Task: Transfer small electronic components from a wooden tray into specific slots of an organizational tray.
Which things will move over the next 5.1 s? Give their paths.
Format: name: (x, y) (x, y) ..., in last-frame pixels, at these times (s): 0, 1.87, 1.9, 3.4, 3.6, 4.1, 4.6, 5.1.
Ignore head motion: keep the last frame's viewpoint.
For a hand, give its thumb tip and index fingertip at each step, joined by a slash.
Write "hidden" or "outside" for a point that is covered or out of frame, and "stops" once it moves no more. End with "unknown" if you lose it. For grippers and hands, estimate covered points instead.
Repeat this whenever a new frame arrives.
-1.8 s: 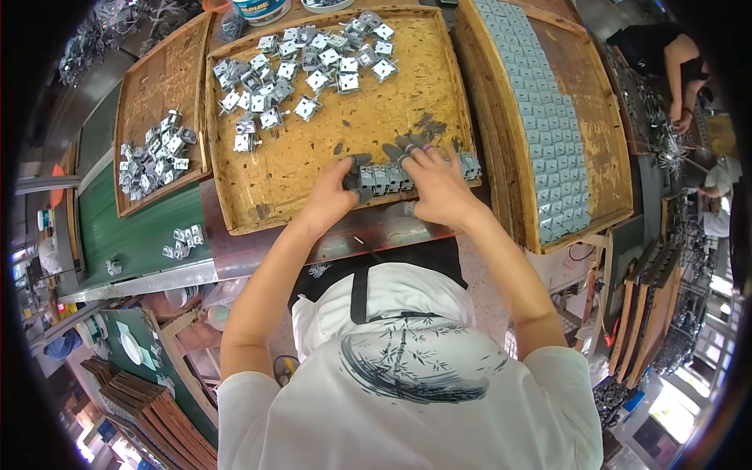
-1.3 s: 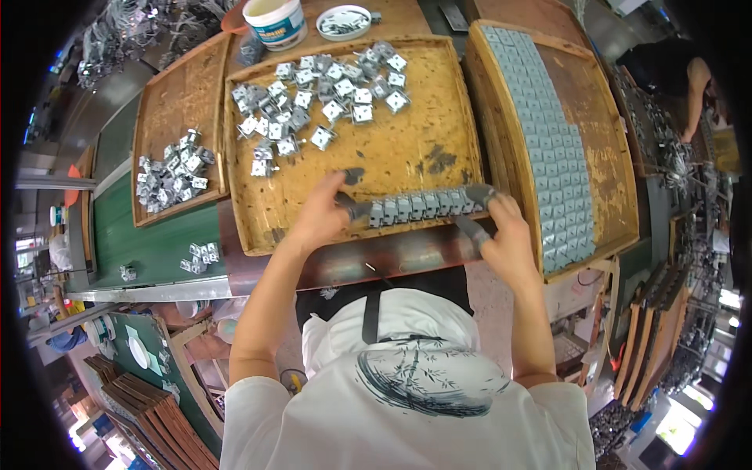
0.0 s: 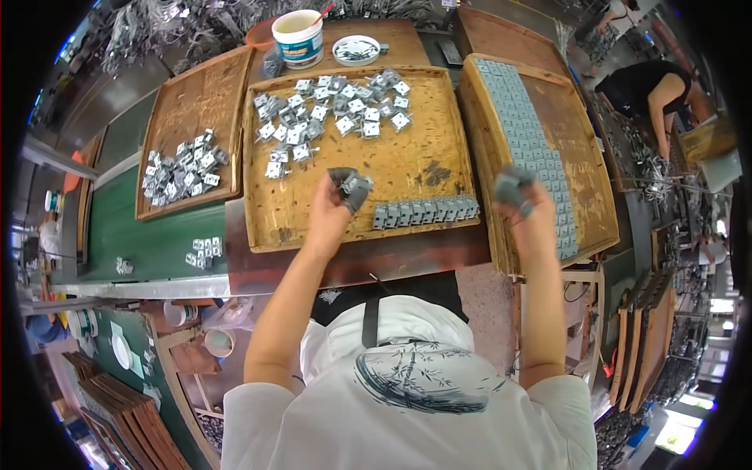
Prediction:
silver metal switch body: (358, 190) (405, 261) (408, 263) (371, 216) stops
grey square cover: (511, 188) (409, 261) (412, 264) (373, 216) stops
silver metal switch body: hidden hidden hidden (192, 231) (305, 223) (392, 240) (355, 220) (393, 248)
grey square cover: hidden hidden hidden (483, 204) (409, 230) (408, 244) (402, 248) (395, 252)
left hand: (362, 192)/(357, 174) (404, 280)/(410, 246) (401, 277)/(408, 244) (195, 237)/(192, 226) (295, 235)/(290, 208) (383, 240)/(389, 226) (372, 242)/(359, 202) (406, 267)/(409, 224)
right hand: (511, 183)/(508, 166) (409, 282)/(417, 259) (415, 283)/(424, 258) (471, 204)/(473, 184) (407, 240)/(404, 218) (417, 254)/(428, 241) (380, 247)/(389, 236) (435, 249)/(442, 230)

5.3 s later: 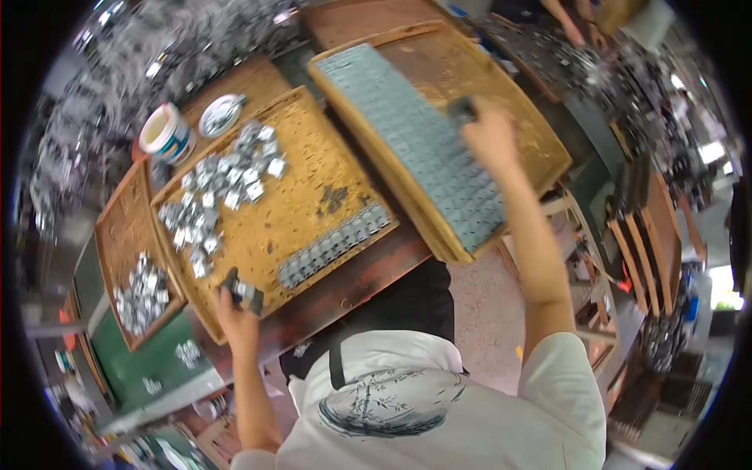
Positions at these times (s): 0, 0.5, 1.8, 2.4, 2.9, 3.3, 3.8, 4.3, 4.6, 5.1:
silver metal switch body: (246, 293) (285, 272) hidden (283, 272) stops
grey square cover: (250, 296) (287, 271) hidden (285, 271) stops
silver metal switch body: hidden hidden (266, 305) (312, 289) (333, 297) (247, 281) (267, 286) (273, 277) stops
grey square cover: hidden hidden (310, 292) (318, 287) (337, 296) (251, 284) (269, 284) (275, 276) stops
silver metal switch body: hidden hidden hidden hidden hidden hidden hidden (191, 342) (183, 339) (277, 297)
grey square cover: hidden hidden hidden hidden hidden hidden hidden (412, 190) (376, 234) (321, 290)
left hand: (257, 292)/(241, 267) (290, 276)/(290, 252) (275, 307)/(267, 278) (334, 309)/(309, 272) (346, 314)/(329, 273) (261, 290)/(248, 265) (270, 292)/(262, 267) (198, 350)/(188, 343) (196, 343)/(185, 329) (281, 309)/(274, 278)
right hand: (466, 123)/(464, 113) (482, 106)/(479, 105) (322, 297)/(319, 275) (340, 294)/(340, 281) (341, 317)/(351, 295) (476, 119)/(479, 112) (495, 104)/(497, 105) (407, 186)/(405, 170) (366, 233)/(364, 216) (324, 301)/(321, 276)

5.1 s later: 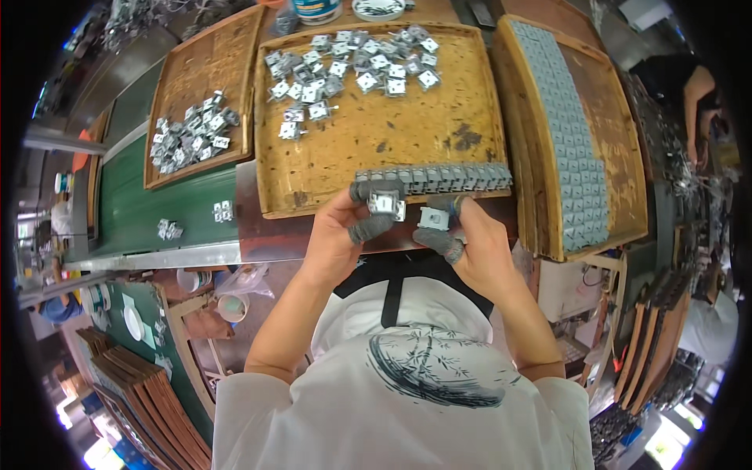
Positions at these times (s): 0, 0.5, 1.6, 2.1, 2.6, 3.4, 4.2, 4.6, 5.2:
silver metal switch body: (385, 204) (422, 218) (432, 217) (344, 186) (350, 185) stops
grey square cover: (435, 219) (438, 219) (435, 221) (346, 186) (352, 185) stops
silver metal switch body: hidden hidden hidden hidden hidden (230, 171) (395, 212) (415, 220) (421, 212)
grey square cover: hidden hidden hidden hidden hidden (494, 196) (441, 223) (433, 221) (429, 214)
left hand: (383, 219)/(384, 183) (418, 234)/(424, 202) (414, 231)/(424, 193) (330, 195)/(345, 175) (223, 201)/(209, 191) (218, 181)/(224, 154) (391, 221)/(392, 191) (412, 232)/(414, 201) (415, 239)/(415, 190)
right hand: (431, 231)/(441, 205) (445, 231)/(453, 215) (473, 221)/(484, 207) (603, 163)/(599, 161) (625, 160)/(622, 150) (491, 191)/(493, 174) (433, 234)/(445, 211) (434, 233)/(444, 212) (436, 228)/(441, 209)

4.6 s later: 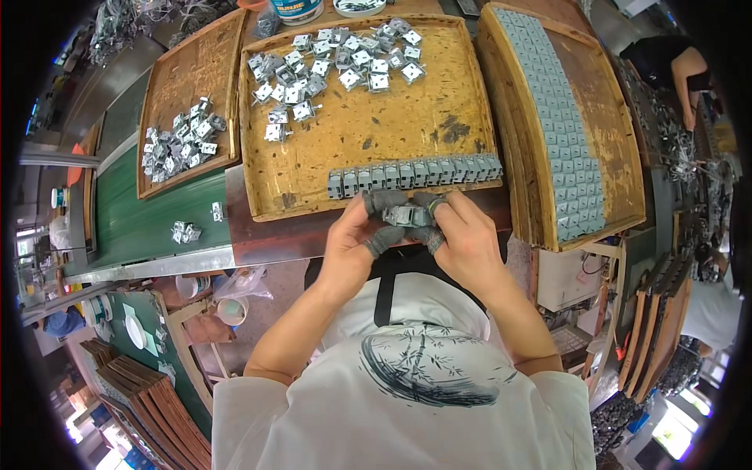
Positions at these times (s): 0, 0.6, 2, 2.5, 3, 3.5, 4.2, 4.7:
silver metal switch body: (399, 216) (407, 206) (321, 185) stops
grey square cover: (418, 216) (416, 208) (323, 186) stops
silver metal switch body: (217, 211) (217, 211) (217, 211) (215, 210) (208, 207) (271, 179) (386, 185) (380, 210)
grey square cover: hidden hidden hidden hidden hidden hidden (545, 182) (419, 211)
left hand: (398, 229)/(398, 197) (402, 235)/(399, 185) (310, 198)/(321, 165) (216, 207)/(200, 195) (205, 214)/(199, 201) (266, 187)/(255, 157) (381, 199)/(375, 170) (381, 223)/(380, 191)
right hand: (421, 228)/(430, 206) (424, 222)/(427, 203) (645, 340)/(612, 349) (640, 398)/(627, 411) (681, 270)/(672, 249) (588, 157)/(587, 164) (539, 175)/(536, 158) (422, 225)/(427, 201)

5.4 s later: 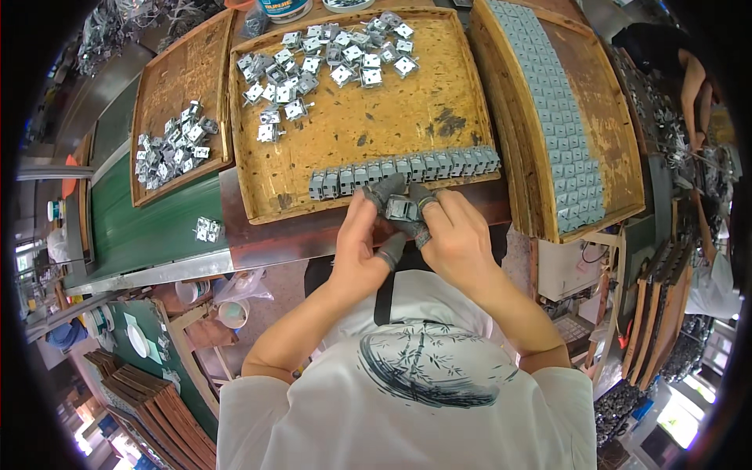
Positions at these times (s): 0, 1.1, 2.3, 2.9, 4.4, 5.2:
silver metal switch body: (398, 209) (270, 187) (308, 189) stops
grey square cover: (410, 210) (274, 193) (310, 188) stops
silver metal switch body: hidden hidden (206, 193) (381, 203) (397, 199) (416, 230)
grey square cover: hidden hidden (568, 162) (423, 205) (411, 201) (420, 231)
left hand: (402, 236)/(398, 185) (273, 201)/(275, 172) (215, 198)/(209, 192) (377, 219)/(375, 185) (395, 218)/(398, 177) (404, 248)/(412, 209)
right hand: (428, 224)/(425, 207) (604, 171)/(603, 160) (587, 158)/(580, 141) (422, 221)/(440, 202) (424, 218)/(427, 204) (416, 242)/(431, 222)

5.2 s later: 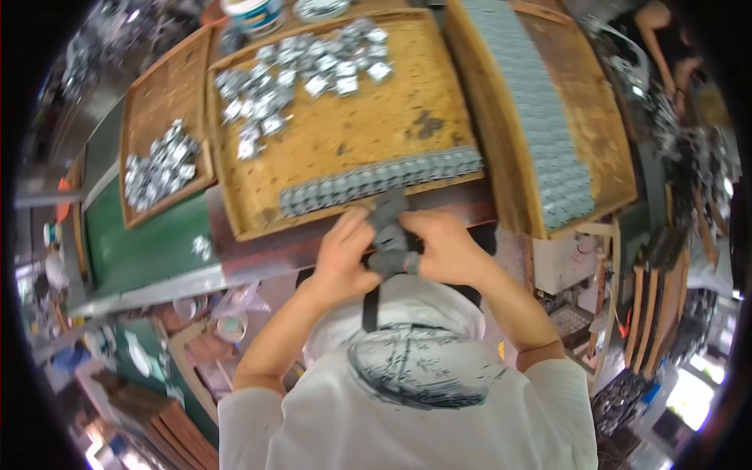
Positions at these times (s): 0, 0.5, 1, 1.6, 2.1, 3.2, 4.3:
silver metal switch body: (389, 239) (258, 206) (270, 211) stops
grey square cover: (394, 240) (262, 207) (272, 210) stops
silver metal switch body: hidden hidden hidden (206, 247) (192, 238) (244, 176) (322, 186)
silver metal switch body: hidden hidden hidden (217, 254) (209, 242) (265, 156) (401, 81)
grey square cover: hidden hidden hidden (516, 150) (504, 163) (350, 145) (412, 46)
left hand: (382, 256)/(385, 218) (251, 220)/(258, 197) (209, 224)/(194, 209) (192, 242)/(193, 233) (189, 247)/(191, 231) (246, 183)/(238, 163) (328, 199)/(317, 174)
right hand: (391, 251)/(405, 229) (584, 159)/(585, 156) (607, 154)/(604, 150) (513, 150)/(514, 130) (500, 160)/(501, 142) (342, 159)/(343, 139) (401, 54)/(416, 50)

